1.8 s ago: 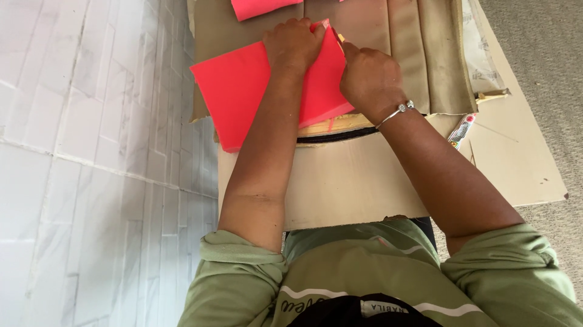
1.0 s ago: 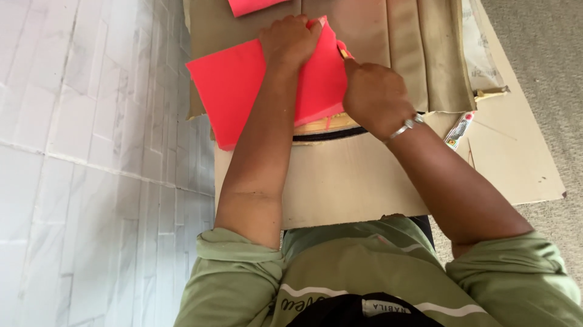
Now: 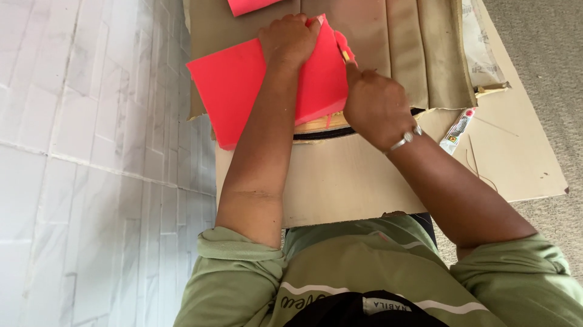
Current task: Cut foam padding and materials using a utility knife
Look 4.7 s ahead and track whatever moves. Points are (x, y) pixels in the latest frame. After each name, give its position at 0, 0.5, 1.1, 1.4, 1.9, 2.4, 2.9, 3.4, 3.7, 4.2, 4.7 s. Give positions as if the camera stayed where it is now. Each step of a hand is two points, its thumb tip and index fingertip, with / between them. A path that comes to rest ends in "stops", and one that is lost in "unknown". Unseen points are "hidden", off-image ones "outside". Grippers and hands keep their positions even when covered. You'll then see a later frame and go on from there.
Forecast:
large red foam block: (261, 80) (261, 80) (261, 80) (261, 80) (261, 80) (261, 80) (261, 80) (261, 80) (261, 80) (261, 79) (260, 68)
yellow and black utility knife: (347, 57) (345, 54) (345, 56) (347, 62) (352, 71) (358, 83) (388, 84) (389, 74) (411, 62) (373, 49) (373, 24)
narrow red foam strip: (345, 46) (345, 46) (345, 46) (345, 46) (345, 46) (357, 53) (397, 84) (385, 87) (422, 109) (486, 145) (486, 145)
left hand: (313, 18)/(306, 28) (314, 21)/(306, 30) (310, 18)/(306, 27) (312, 19)/(307, 24) (311, 18)/(305, 27) (316, 16)/(306, 34) (311, 16)/(303, 31) (311, 17)/(305, 33) (311, 17)/(303, 24) (321, 25)/(317, 14) (323, 7)/outside
right hand: (364, 95)/(351, 68) (366, 85)/(351, 65) (357, 74)/(353, 75) (361, 83)/(355, 80) (369, 98)/(360, 96) (381, 116)/(358, 101) (410, 116)/(377, 78) (406, 108)/(392, 88) (425, 86)/(422, 72) (391, 79)/(384, 65) (389, 59)/(385, 26)

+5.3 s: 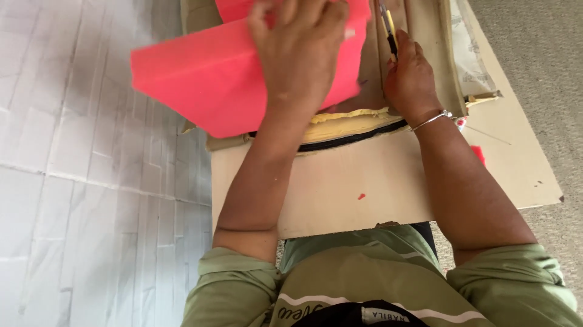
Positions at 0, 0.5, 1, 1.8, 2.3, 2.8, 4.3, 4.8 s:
large red foam block: (251, 73) (276, 109) (278, 77) (275, 85) (281, 78) (259, 34) (253, 72) (252, 73)
yellow and black utility knife: (390, 29) (384, 37) (381, 40) (369, 47) (379, 29) (395, 16) (343, 64) (339, 68)
left hand: (325, 14)/(335, 14) (350, 129)/(346, 84) (334, 62)/(333, 16) (330, 48)/(297, 24) (344, 60)/(313, 4) (344, 12)/outside (327, 73)/(317, 38) (323, 66)/(315, 38)
right hand: (396, 63)/(400, 31) (389, 67)/(396, 35) (388, 68)/(393, 38) (379, 70)/(379, 47) (384, 59)/(386, 33) (395, 50)/(403, 16) (354, 97)/(347, 66) (350, 100)/(342, 69)

